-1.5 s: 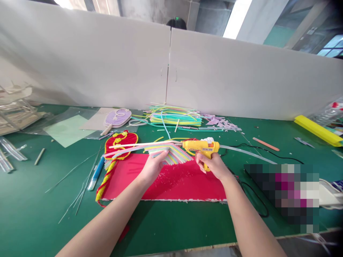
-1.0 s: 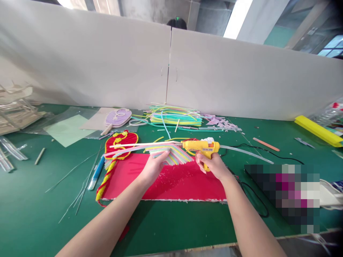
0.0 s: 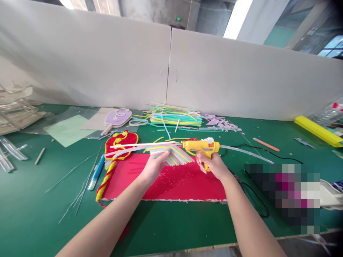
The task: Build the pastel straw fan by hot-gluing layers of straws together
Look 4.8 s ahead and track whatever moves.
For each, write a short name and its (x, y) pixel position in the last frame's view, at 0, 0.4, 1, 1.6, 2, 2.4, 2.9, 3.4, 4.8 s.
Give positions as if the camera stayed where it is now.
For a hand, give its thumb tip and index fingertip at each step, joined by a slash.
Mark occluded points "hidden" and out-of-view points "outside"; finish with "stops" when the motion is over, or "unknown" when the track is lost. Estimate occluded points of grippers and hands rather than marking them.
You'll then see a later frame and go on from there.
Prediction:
pastel striped straw fan: (172, 152) (170, 151) (168, 149) (167, 148) (167, 148) (168, 149) (168, 149) (164, 146) (159, 142)
left hand: (171, 151)/(173, 148) (170, 150)/(171, 147) (167, 148)/(169, 145) (167, 146)/(171, 141) (166, 147)/(168, 144) (167, 148)/(168, 145) (167, 148)/(169, 145) (165, 145)/(169, 140) (160, 142)/(163, 135)

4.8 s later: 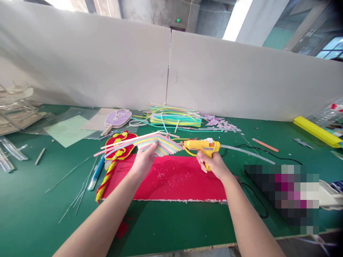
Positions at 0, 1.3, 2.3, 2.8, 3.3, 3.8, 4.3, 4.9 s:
pastel striped straw fan: (159, 143) (155, 141) (155, 141) (154, 140) (154, 140) (157, 142) (162, 148) (171, 157)
left hand: (160, 142)/(163, 136) (156, 140)/(158, 134) (156, 140)/(158, 134) (154, 139)/(155, 132) (155, 140)/(156, 133) (158, 141)/(161, 137) (162, 145)/(162, 143) (170, 151)/(171, 151)
right hand: (197, 153)/(200, 159) (198, 153)/(202, 160) (198, 153)/(201, 159) (198, 153)/(201, 159) (198, 153)/(201, 159) (197, 154)/(201, 160) (202, 144)/(204, 152) (194, 149)/(192, 150)

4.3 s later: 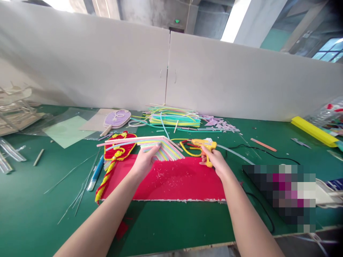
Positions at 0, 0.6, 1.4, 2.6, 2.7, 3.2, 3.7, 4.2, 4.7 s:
pastel striped straw fan: (162, 148) (170, 157) (174, 163) (171, 156) stops
left hand: (161, 145)/(162, 143) (170, 151)/(170, 151) (176, 156)/(175, 156) (169, 151)/(169, 150) stops
right hand: (201, 144)/(204, 152) (193, 149)/(191, 150) (183, 160)/(182, 160) (187, 160)/(186, 161) (187, 160)/(186, 161) (186, 160)/(185, 162) (184, 160)/(184, 162) (184, 161)/(184, 164) (183, 162)/(183, 165)

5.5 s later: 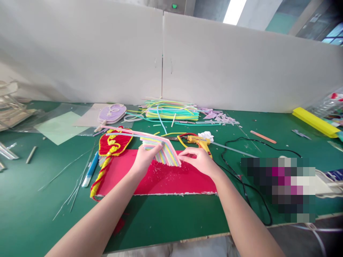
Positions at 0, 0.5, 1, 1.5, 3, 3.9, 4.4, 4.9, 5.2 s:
pastel striped straw fan: (165, 151) (171, 161) (171, 162) (171, 161) (171, 162) (170, 162) (174, 177) (171, 174) (174, 170)
left hand: (163, 144)/(162, 143) (175, 156)/(173, 156) (175, 158)/(174, 157) (176, 156)/(173, 157) (175, 156)/(173, 158) (175, 156)/(173, 157) (180, 169)/(179, 167) (177, 157)/(172, 167) unknown

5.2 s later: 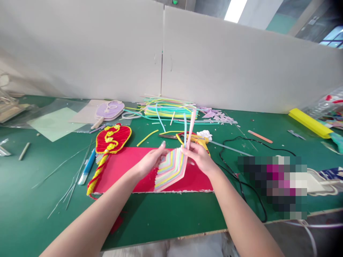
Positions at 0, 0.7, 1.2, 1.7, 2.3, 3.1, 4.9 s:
pastel striped straw fan: (172, 168) (172, 155) (176, 134) (163, 140) (164, 141) (159, 159) (159, 163)
right hand: (181, 149)/(182, 152) (187, 142)/(188, 146) (196, 135)/(195, 136) (187, 138)/(184, 142) (189, 137)/(186, 147) (210, 147)/(210, 149) (165, 155)/(162, 146)

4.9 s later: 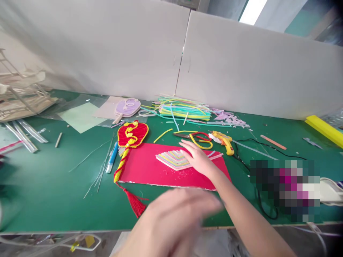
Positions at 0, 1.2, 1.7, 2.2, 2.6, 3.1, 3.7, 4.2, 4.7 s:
pale green straw: hidden hidden hidden hidden hidden hidden (186, 94) (187, 97) (192, 173)
left hand: (182, 210)/(186, 189) (165, 152)/(164, 153) (163, 151)/(163, 153) (162, 144)/(161, 154) (161, 143)/(160, 154) (161, 143)/(160, 154) (161, 143)/(161, 153) (159, 141)/(161, 147) (150, 137)/(154, 136)
right hand: (182, 153)/(178, 144) (196, 162)/(196, 160) (199, 158)/(199, 158) (189, 111)/(188, 112) (182, 112)/(183, 114) (181, 102)/(182, 99) (191, 96)/(193, 94) (198, 106)/(196, 106) (204, 179)/(198, 179)

